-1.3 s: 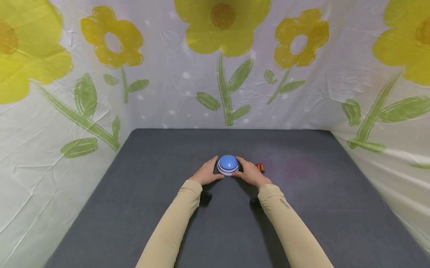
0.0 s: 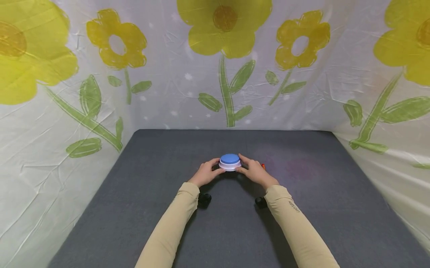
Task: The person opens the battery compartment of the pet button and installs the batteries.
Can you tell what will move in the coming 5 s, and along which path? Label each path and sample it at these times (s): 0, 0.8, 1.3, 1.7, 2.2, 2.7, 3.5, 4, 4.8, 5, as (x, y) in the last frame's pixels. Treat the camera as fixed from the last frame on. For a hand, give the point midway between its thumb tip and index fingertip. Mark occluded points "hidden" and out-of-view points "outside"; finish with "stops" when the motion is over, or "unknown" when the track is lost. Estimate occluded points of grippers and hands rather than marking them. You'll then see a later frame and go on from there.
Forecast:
right hand: (233, 161) (233, 157) (235, 154) (232, 157) (231, 165) (232, 167) (232, 167) (226, 171) (228, 174) (229, 175)

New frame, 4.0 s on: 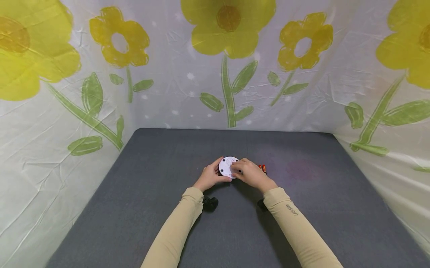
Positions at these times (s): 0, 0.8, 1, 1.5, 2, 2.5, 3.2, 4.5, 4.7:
white battery cover: (228, 172) (229, 172) (228, 172) (229, 169) (229, 170) (231, 171) (251, 163) (290, 169) (290, 169)
right hand: (227, 171) (229, 174) (230, 176) (231, 173) (227, 171) (228, 173) (248, 164) (288, 172) (287, 171)

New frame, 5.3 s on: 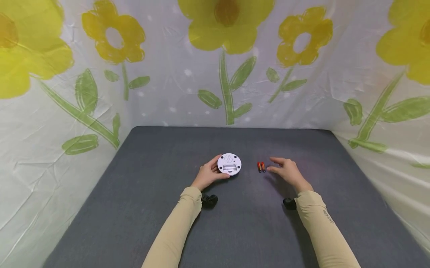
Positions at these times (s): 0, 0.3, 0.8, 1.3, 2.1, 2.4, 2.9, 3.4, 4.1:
red battery: (263, 167) (263, 167) (263, 166) (263, 165) (258, 161) (241, 162) (231, 167) stops
right hand: (264, 163) (258, 164) (258, 167) (260, 167) (256, 162) (241, 163) (231, 166) (228, 167) (233, 163)

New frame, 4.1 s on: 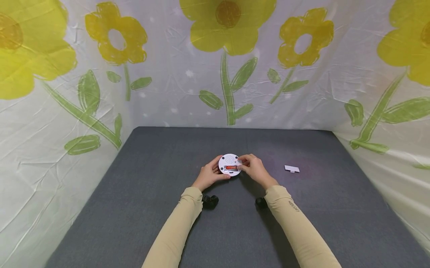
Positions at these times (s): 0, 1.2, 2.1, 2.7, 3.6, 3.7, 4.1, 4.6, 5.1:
red battery: (261, 166) (261, 166) (261, 166) (261, 165) (261, 164) (261, 164) (261, 163) (249, 157) (238, 157)
right hand: (234, 163) (234, 164) (234, 164) (253, 161) (257, 168) (258, 168) (259, 164) (244, 157) (233, 158)

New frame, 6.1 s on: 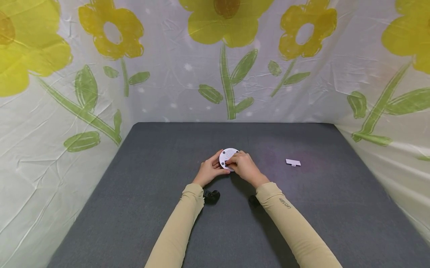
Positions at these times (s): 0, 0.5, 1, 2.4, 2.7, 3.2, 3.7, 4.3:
right hand: (223, 164) (229, 156) (228, 157) (247, 160) (262, 160) (285, 159) (289, 162) (288, 166)

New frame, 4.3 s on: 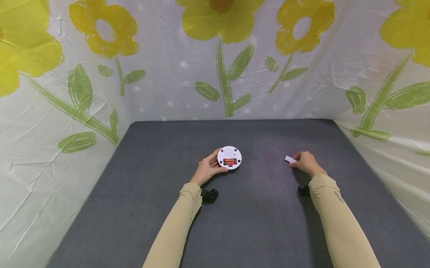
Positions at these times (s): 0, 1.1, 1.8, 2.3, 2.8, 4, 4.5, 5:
white battery cover: (291, 160) (244, 159) (229, 163) stops
right hand: (287, 163) (241, 161) (226, 165) (226, 164) (226, 163) (231, 156) stops

